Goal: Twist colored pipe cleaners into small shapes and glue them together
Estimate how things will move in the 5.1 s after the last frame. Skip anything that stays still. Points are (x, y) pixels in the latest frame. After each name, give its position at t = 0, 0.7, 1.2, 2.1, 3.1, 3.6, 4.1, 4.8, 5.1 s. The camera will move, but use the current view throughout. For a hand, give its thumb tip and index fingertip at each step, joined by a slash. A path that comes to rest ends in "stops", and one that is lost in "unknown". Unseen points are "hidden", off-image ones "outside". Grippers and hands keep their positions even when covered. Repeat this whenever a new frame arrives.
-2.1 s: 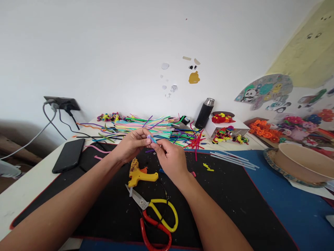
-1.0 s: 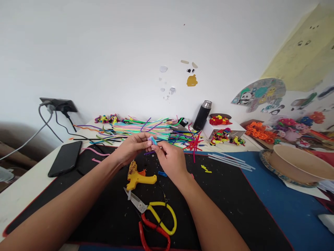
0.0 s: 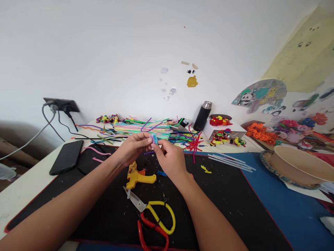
yellow hot glue gun: (136, 177) (136, 177) (136, 177) (133, 175) (150, 143) (160, 138) stops
pink and light blue pipe cleaner shape: (154, 139) (156, 142) (155, 143) (139, 125) (127, 118) (137, 124) (143, 130) stops
left hand: (153, 139)/(151, 139) (155, 141)/(156, 144) (155, 143)/(155, 145) (138, 124)/(136, 127) (125, 115)/(125, 121) (136, 123)/(135, 126) (141, 129)/(141, 130) stops
right hand: (154, 144)/(155, 147) (158, 139)/(156, 142) (158, 140)/(157, 143) (133, 187)/(140, 168) (152, 144)/(151, 148) (161, 135)/(156, 144) (160, 137)/(157, 153) (159, 138)/(157, 156) (159, 138)/(158, 158)

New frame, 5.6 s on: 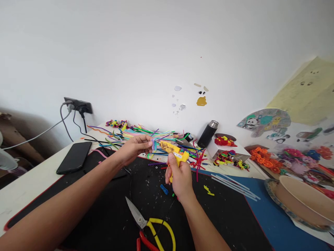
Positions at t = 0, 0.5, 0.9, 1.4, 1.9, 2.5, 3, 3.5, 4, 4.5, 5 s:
right hand: (171, 153)/(167, 175) (170, 154)/(167, 175) (171, 153)/(168, 176) (171, 153)/(168, 176) (171, 153)/(169, 176) (168, 154)/(167, 178) (168, 154)/(167, 179) (169, 154)/(168, 180) (169, 155)/(168, 182) (169, 155)/(168, 182) (170, 155)/(162, 166)

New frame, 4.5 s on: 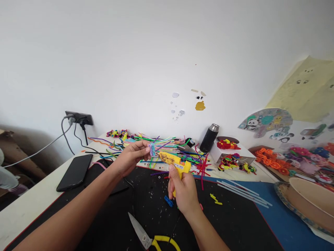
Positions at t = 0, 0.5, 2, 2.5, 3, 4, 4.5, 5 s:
right hand: (171, 165)/(172, 194) (171, 165)/(165, 176) unknown

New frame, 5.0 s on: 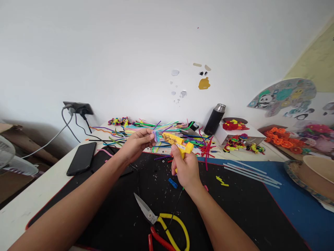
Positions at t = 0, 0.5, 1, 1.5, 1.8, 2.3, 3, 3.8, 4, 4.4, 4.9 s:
yellow hot glue gun: (178, 144) (178, 144) (177, 144) (174, 146) (176, 146) (176, 146) (175, 145) (152, 169) (152, 170) (155, 170) (145, 186)
pink and light blue pipe cleaner shape: (156, 136) (156, 135) (154, 134) (152, 131) (152, 131) (152, 132) (153, 132) (151, 131) (151, 130) (148, 128) (152, 132)
left hand: (156, 135)/(154, 137) (155, 135)/(153, 136) (153, 132)/(151, 134) (152, 132)/(150, 132) (151, 131)/(150, 131) (151, 132)/(149, 132) (152, 132)/(150, 133) (150, 130)/(148, 130) (151, 130)/(149, 131) (148, 128)/(146, 129) (152, 132)/(151, 133)
right hand: (173, 145)/(171, 162) (171, 146)/(170, 165) (171, 147)/(170, 165) (168, 149)/(168, 168) (168, 148)/(169, 166) (169, 148)/(170, 167) (169, 148)/(170, 168) (149, 172)/(156, 171) (148, 176)/(155, 173) (153, 176)/(162, 175) (165, 175)/(170, 176)

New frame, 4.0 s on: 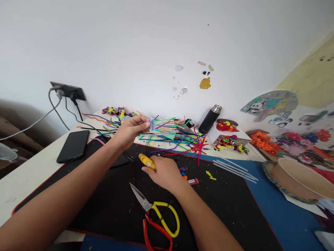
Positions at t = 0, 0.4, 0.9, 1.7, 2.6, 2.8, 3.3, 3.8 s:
yellow hot glue gun: (148, 162) (151, 163) (141, 177) stops
pink and light blue pipe cleaner shape: (152, 124) (149, 122) (153, 126) (155, 128) (166, 143) (167, 143) stops
darker blue folded pipe cleaner piece: (168, 175) (168, 175) (168, 175) hidden (173, 146) stops
left hand: (152, 124)/(149, 125) (149, 122)/(146, 123) (153, 126)/(151, 127) (155, 128)/(152, 129) (168, 143)/(164, 143) (168, 143)/(164, 144) (169, 144)/(166, 146) (170, 144)/(168, 144)
right hand: (144, 168)/(151, 165) (149, 168)/(158, 168) (161, 167)/(165, 169) (163, 174)/(166, 173) (173, 140)/(173, 143) (171, 141)/(172, 144) (171, 141)/(172, 144) (173, 138)/(174, 145)

